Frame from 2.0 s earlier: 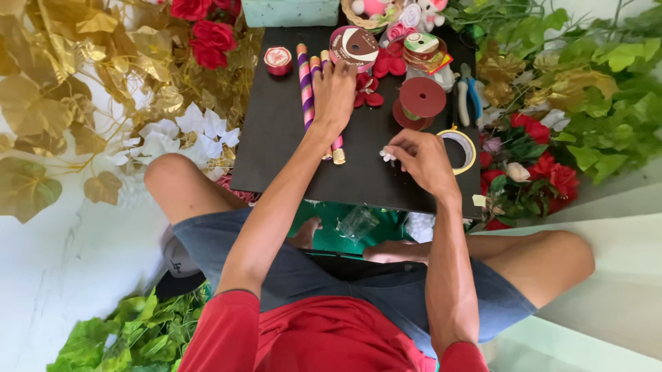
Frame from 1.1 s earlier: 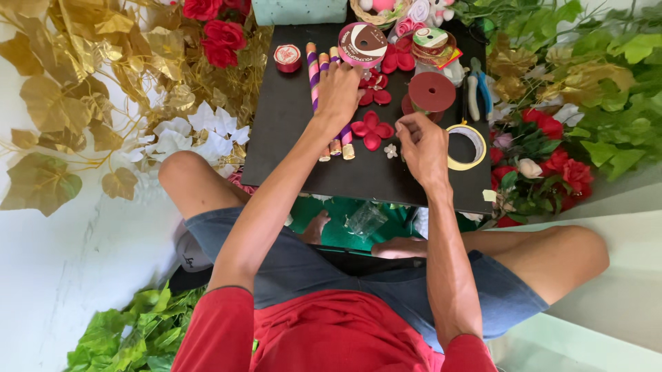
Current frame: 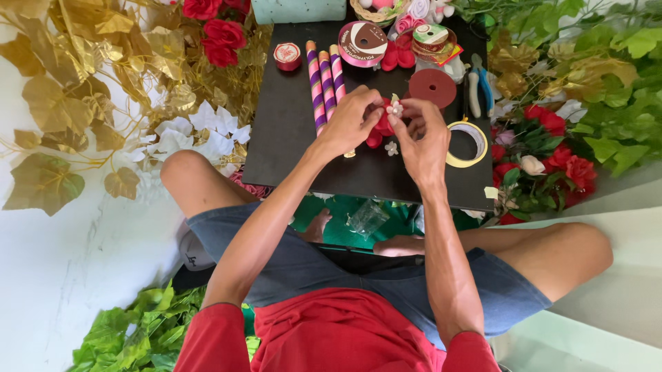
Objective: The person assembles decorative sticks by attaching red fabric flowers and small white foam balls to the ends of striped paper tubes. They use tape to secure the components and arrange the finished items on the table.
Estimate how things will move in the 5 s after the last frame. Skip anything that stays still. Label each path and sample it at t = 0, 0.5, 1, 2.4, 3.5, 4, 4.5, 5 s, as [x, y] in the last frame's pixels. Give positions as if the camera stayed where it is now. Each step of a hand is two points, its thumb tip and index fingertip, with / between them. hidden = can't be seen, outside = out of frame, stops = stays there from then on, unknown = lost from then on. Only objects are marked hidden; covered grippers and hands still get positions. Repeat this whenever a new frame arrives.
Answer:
red fabric flower petals: [385, 116] [378, 97] [387, 101] [380, 98] [431, 134] [419, 135] [408, 145] [405, 137]
curled gold ribbon piece: [395, 99] [382, 102] [397, 112] hidden [385, 78] stops
left hand: [382, 110]/[382, 108] [364, 96]/[370, 98] [381, 101]/[385, 111] [376, 104]/[381, 107] [386, 124]/[392, 122] [419, 134]/[415, 118] [413, 140]/[407, 120] [402, 132]/[401, 109]
right hand: [392, 113]/[402, 102] [416, 117]/[412, 114] [400, 113]/[405, 113] [397, 116]/[401, 106] [431, 141]/[436, 121] [428, 143]/[431, 122] [417, 146]/[418, 124] [402, 138]/[405, 132]

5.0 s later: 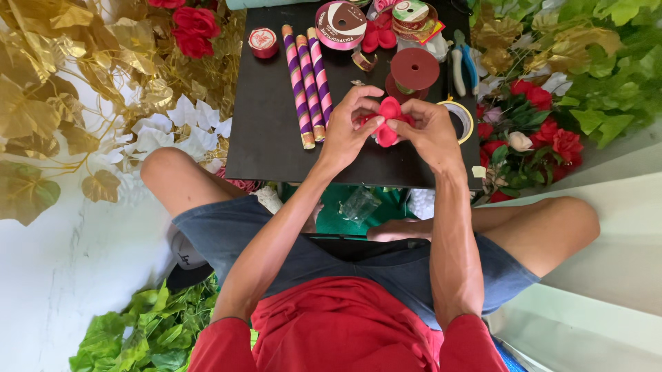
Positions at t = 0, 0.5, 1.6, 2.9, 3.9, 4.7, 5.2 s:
clear bag of white foam balls: [421, 203] [421, 203] [421, 203] [421, 203] [421, 203] [374, 128] [369, 111]
large red fabric flower: [364, 117] [363, 116] [373, 116] [371, 110] [350, 105] stops
red fabric flower petals: [388, 121] [417, 131] [403, 133] [393, 132] stops
left hand: [384, 117]/[382, 93] [367, 115]/[368, 99] [377, 105]/[373, 95] [361, 116]/[362, 96] [362, 125]/[364, 106] [316, 122]/[320, 104] [345, 144]/[343, 135]
right hand: [385, 123]/[388, 116] [417, 127]/[416, 122] [404, 110]/[407, 108] [474, 99]/[473, 87] [444, 112]/[446, 119] [383, 109]/[387, 106] [444, 125]/[454, 112]

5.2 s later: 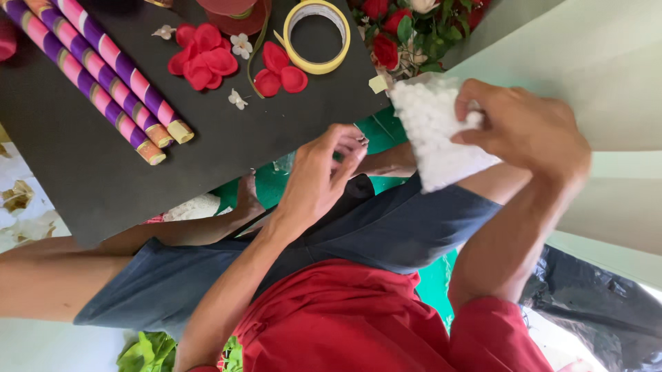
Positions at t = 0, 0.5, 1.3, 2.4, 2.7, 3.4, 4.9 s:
clear bag of white foam balls: [440, 129] [363, 153] [373, 192] [373, 198] [388, 209] [389, 240] [382, 271]
left hand: [363, 150]/[361, 142] [362, 141]/[351, 125] [377, 172]/[361, 171] [387, 179]/[368, 155] [406, 211]/[388, 196] [393, 229]/[383, 234] [395, 265]/[378, 261]
right hand: [457, 134]/[468, 123] [408, 179]/[419, 126] [434, 149]/[432, 153] [409, 163]/[412, 164] [402, 193]/[411, 197] [397, 224]/[397, 229] [405, 263]/[390, 264]

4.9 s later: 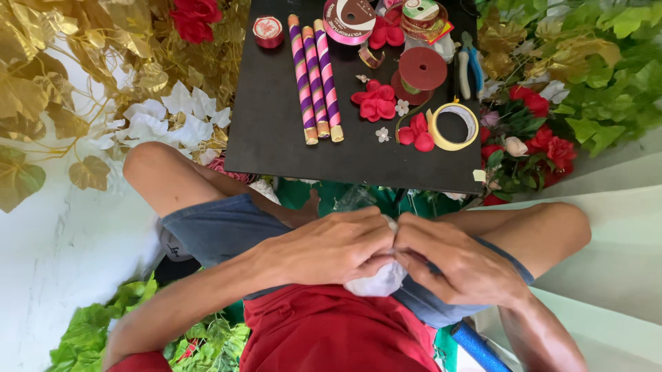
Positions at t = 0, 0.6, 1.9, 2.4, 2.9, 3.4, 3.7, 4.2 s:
clear bag of white foam balls: [378, 263] [383, 294] [383, 205] [378, 227] [381, 221] [385, 238] [386, 225] [389, 251]
left hand: [391, 257]/[374, 253] [385, 278]/[355, 270] [387, 199]/[380, 206] [386, 211]/[379, 207] [389, 207]/[384, 200] [394, 222]/[387, 217] [397, 214]/[391, 208] [394, 236]/[389, 238]
right hand: [401, 256]/[386, 256] [412, 272]/[407, 283] [394, 201]/[393, 194] [390, 206]/[378, 208] [399, 199]/[388, 212] [399, 211]/[392, 223] [405, 201]/[399, 217] [408, 227]/[402, 243]

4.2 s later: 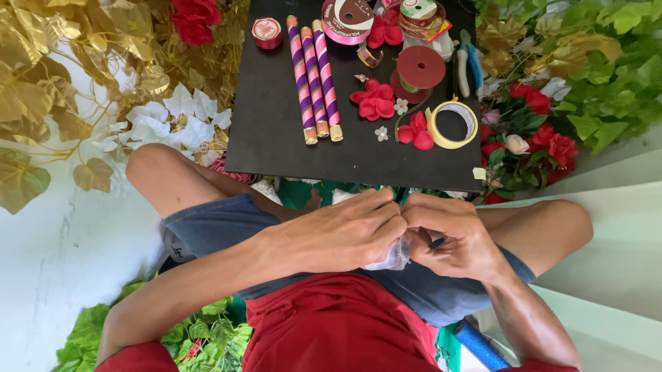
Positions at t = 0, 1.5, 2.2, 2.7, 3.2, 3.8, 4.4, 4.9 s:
clear bag of white foam balls: [388, 248] [397, 206] [396, 240] [395, 276] [388, 200] [405, 232] [394, 266] [390, 245]
left hand: [393, 233]/[388, 235] [402, 206]/[413, 209] [397, 231]/[393, 225] [397, 236]/[387, 243] [384, 213]/[376, 212] [406, 224]/[418, 213] [404, 266]/[389, 267] [392, 241]/[381, 246]
right hand: [407, 224]/[401, 239] [431, 205]/[435, 202] [416, 218]/[413, 224] [428, 239]/[408, 244] [412, 219]/[409, 222] [434, 224]/[425, 217] [427, 253]/[415, 258] [419, 238]/[419, 252]

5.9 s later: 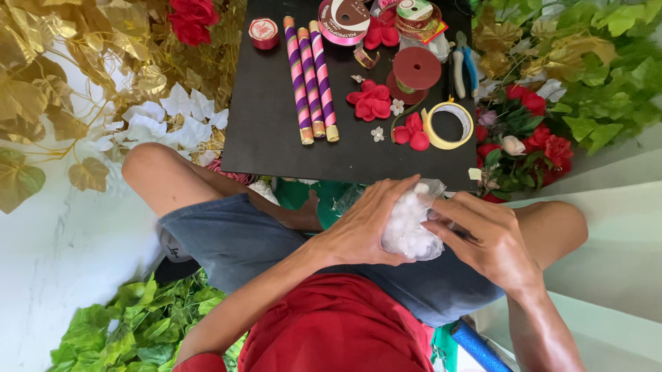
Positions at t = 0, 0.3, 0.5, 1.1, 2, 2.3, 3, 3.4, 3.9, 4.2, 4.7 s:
clear bag of white foam balls: [412, 220] [409, 217] [408, 217] [407, 222] [368, 204] [362, 200] stops
small white flower: [378, 133] [378, 133] [378, 133] [378, 133] [378, 133] [378, 133] [380, 136] [386, 138] [391, 144] stops
white foam ball: hidden hidden hidden hidden [421, 155] [418, 150] [427, 150] [419, 142] [409, 140] [408, 142] [405, 145]
left hand: [413, 265]/[416, 178] [409, 252]/[420, 177] [406, 250]/[420, 178] [401, 253]/[410, 180] [362, 216]/[381, 186] [382, 238]/[386, 219] [381, 139]/[384, 128] [389, 137]/[391, 129] [394, 146]/[395, 136] [395, 148]/[395, 138] [395, 150]/[395, 141]
right hand: [427, 223]/[423, 209] [421, 227]/[422, 206] [411, 227]/[417, 206] [417, 219]/[415, 205] [411, 160]/[409, 151] [407, 158]/[406, 145] [420, 155]/[416, 147] [417, 144]/[417, 135] [410, 144]/[410, 135] [410, 145]/[409, 134] [407, 147]/[405, 136]

